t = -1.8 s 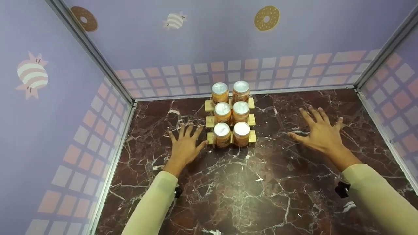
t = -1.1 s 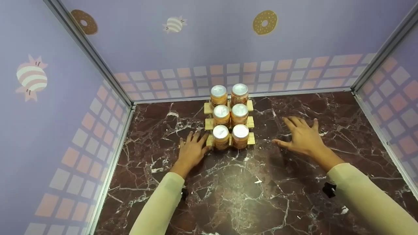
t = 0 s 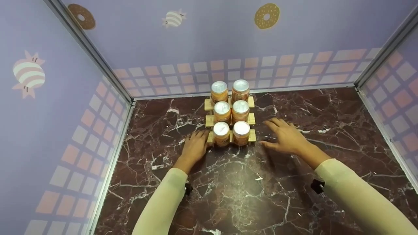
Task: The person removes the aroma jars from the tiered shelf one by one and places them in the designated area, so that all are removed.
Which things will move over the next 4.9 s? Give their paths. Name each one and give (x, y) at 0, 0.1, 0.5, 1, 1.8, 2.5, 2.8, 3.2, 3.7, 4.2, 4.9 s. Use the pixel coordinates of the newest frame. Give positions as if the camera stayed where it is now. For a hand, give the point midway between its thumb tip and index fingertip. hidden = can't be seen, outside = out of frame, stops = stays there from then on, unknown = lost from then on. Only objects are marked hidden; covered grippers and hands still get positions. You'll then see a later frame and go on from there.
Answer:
orange can with silver top: (242, 133) (242, 133) (242, 133) (242, 133) (241, 133) (244, 132) (249, 131) (261, 128) (274, 124) (283, 121) (280, 122)
right hand: (260, 129) (257, 130) (251, 129) (244, 127) (241, 127) (243, 127) (248, 125) (260, 123) (275, 118) (284, 116) (281, 117)

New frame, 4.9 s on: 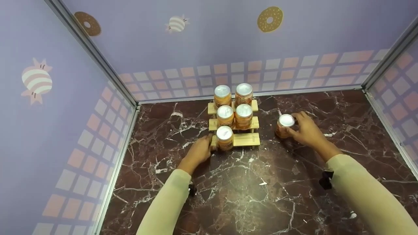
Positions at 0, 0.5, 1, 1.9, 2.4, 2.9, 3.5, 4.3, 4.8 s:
right hand: (286, 120) (284, 124) (282, 122) (282, 122) (280, 121) (271, 118) (255, 126) (238, 135) (229, 134)

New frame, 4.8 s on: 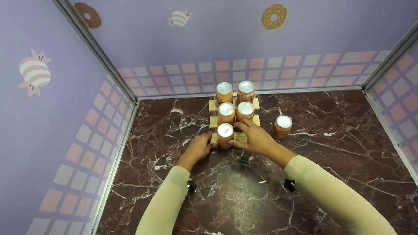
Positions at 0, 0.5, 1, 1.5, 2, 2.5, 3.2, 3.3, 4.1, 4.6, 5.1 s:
orange can with silver top: (225, 135) (226, 135) (226, 136) (225, 136) (230, 136) (241, 137) (257, 136) (259, 135) (269, 135) (276, 136) (284, 137)
right hand: (230, 131) (225, 131) (224, 129) (224, 130) (229, 130) (239, 132) (257, 131) (258, 131) (270, 129) (277, 131) (284, 132)

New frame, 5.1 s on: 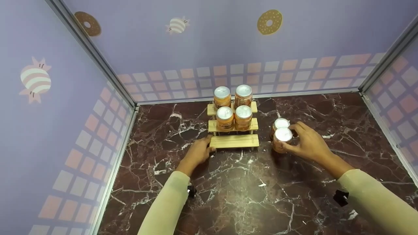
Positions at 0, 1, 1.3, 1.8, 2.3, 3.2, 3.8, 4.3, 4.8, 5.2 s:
orange can with silver top: (282, 140) (296, 139) (299, 137) (302, 131) (299, 127) stops
right hand: (282, 135) (297, 134) (301, 131) (303, 126) (300, 123) (299, 124) (298, 121) (285, 115) (266, 115) (256, 115)

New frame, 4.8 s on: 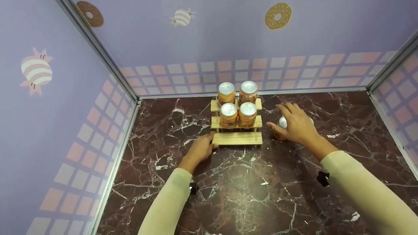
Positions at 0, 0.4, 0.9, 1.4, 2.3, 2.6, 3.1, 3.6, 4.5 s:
orange can with silver top: (248, 114) (248, 114) (248, 114) (247, 114) (248, 115) (248, 114) (255, 116) (259, 118) (265, 122)
right hand: (271, 112) (260, 112) (253, 111) (248, 109) (247, 109) (248, 109) (255, 111) (260, 113) (265, 118)

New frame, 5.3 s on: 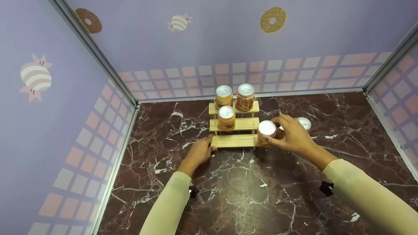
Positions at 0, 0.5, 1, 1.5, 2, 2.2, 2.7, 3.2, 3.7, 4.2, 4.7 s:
orange can with silver top: (266, 133) (269, 137) (274, 141) (279, 143) (281, 145) stops
right hand: (267, 128) (269, 132) (274, 136) (279, 139) (281, 139) (282, 139) (282, 139) (284, 138) stops

